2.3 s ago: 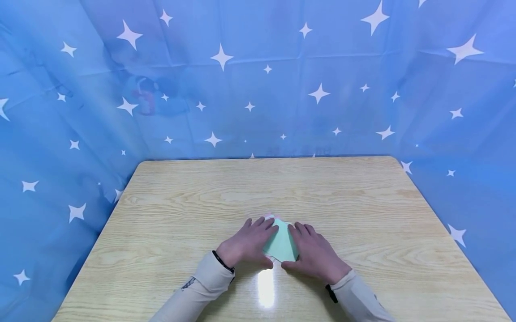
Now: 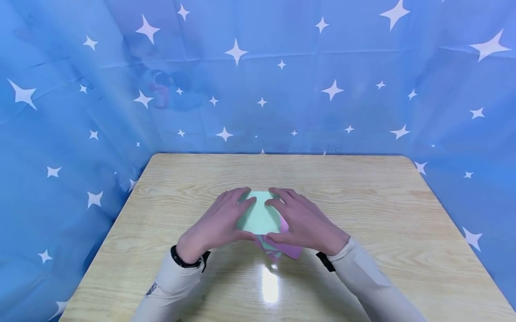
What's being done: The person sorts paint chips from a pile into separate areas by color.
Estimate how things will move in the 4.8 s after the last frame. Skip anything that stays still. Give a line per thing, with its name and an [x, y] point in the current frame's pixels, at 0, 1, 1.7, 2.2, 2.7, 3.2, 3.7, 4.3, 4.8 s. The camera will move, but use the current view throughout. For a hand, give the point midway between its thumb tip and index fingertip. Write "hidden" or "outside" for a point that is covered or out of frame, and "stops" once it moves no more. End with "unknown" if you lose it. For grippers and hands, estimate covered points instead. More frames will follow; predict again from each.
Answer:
mint green paint chip: [260, 213] [206, 227] [206, 235] [207, 236] [210, 237] [214, 234] stops
pink paint chip: [288, 245] [288, 245] [288, 245] [288, 245] [288, 245] [288, 245] [288, 245] [288, 245] [301, 230]
left hand: [262, 220] [212, 234] [213, 242] [213, 244] [216, 240] [244, 217] [278, 214] [289, 230] [288, 241]
right hand: [273, 221] [220, 233] [219, 242] [219, 243] [220, 243] [246, 219] [288, 205] [300, 223] [296, 242]

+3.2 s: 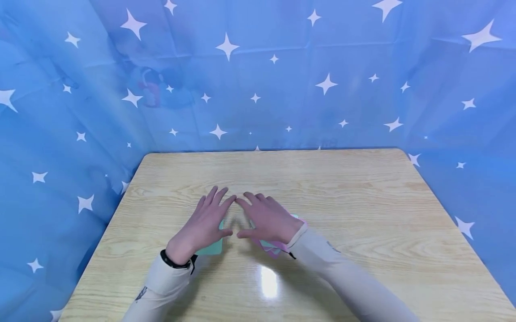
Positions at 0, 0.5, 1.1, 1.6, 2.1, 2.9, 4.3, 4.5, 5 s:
pink paint chip: [283, 245] [283, 245] [283, 245] [287, 230] [288, 228] [280, 213] [369, 211] [370, 220] [363, 231]
left hand: [240, 216] [275, 212] [287, 227] [286, 239] [288, 235] [279, 217] [367, 220] [369, 226] [361, 238]
right hand: [242, 218] [285, 203] [297, 220] [293, 238] [291, 233] [286, 216] [371, 220] [373, 227] [366, 237]

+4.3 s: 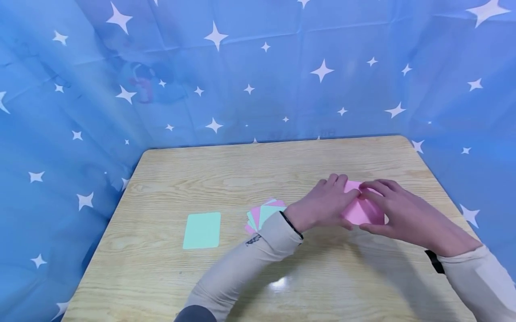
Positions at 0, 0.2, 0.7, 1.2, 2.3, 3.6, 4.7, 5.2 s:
pink paint chip: [362, 204] [365, 213] [359, 223] [357, 225] stops
mint green paint chip: [272, 216] [272, 216] [272, 216] [272, 216] [272, 216] [272, 216] [281, 221] [286, 217]
left hand: [362, 212] [365, 219] [358, 230] [356, 231] [355, 230] [284, 222] [282, 231] [286, 226]
right hand: [366, 213] [369, 220] [363, 229] [362, 231] [359, 227] [291, 224] [292, 231] [295, 224]

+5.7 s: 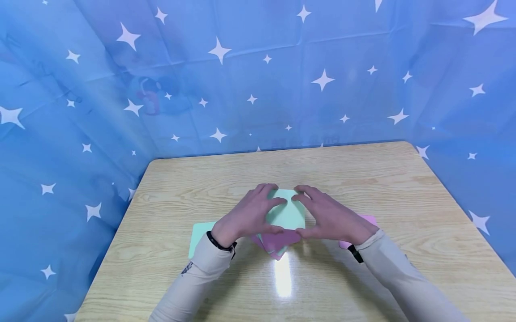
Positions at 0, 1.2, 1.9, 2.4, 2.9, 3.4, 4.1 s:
mint green paint chip: [288, 209] [245, 199] [220, 209] [209, 218] [209, 230] stops
left hand: [290, 219] [258, 211] [239, 219] [228, 229] [225, 239] stops
right hand: [299, 218] [267, 205] [248, 215] [237, 226] [233, 238] [231, 242] [230, 241]

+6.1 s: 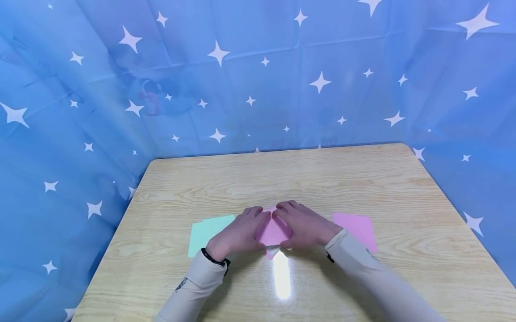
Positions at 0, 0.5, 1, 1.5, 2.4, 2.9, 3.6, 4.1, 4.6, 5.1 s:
pink paint chip: [273, 227] [271, 209] [304, 201] [340, 208] [349, 221] [334, 223] stops
left hand: [275, 234] [270, 219] [301, 211] [334, 222] [339, 237] [330, 233] [277, 218] [278, 229] stops
right hand: [283, 231] [284, 214] [316, 210] [351, 219] [359, 239] [335, 225] [283, 224] [278, 229] [282, 230] [286, 224]

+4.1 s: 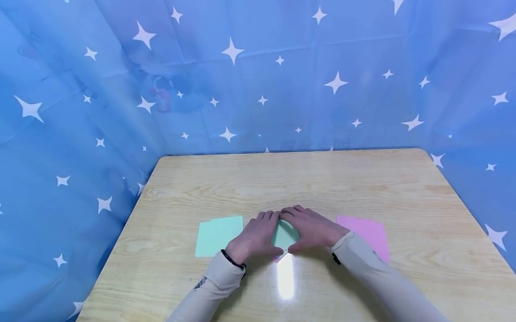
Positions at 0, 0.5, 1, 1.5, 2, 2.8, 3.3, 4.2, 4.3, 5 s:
mint green paint chip: [285, 234] [285, 234] [286, 225] [295, 213] [281, 200] [217, 221] [216, 238] [224, 236] stops
left hand: [288, 233] [288, 234] [291, 232] [295, 221] [284, 210] [224, 232] [224, 248] [229, 240] [234, 235] [278, 238]
right hand: [288, 233] [292, 234] [296, 229] [305, 219] [292, 206] [231, 227] [229, 244] [243, 238] [253, 232] [291, 235]

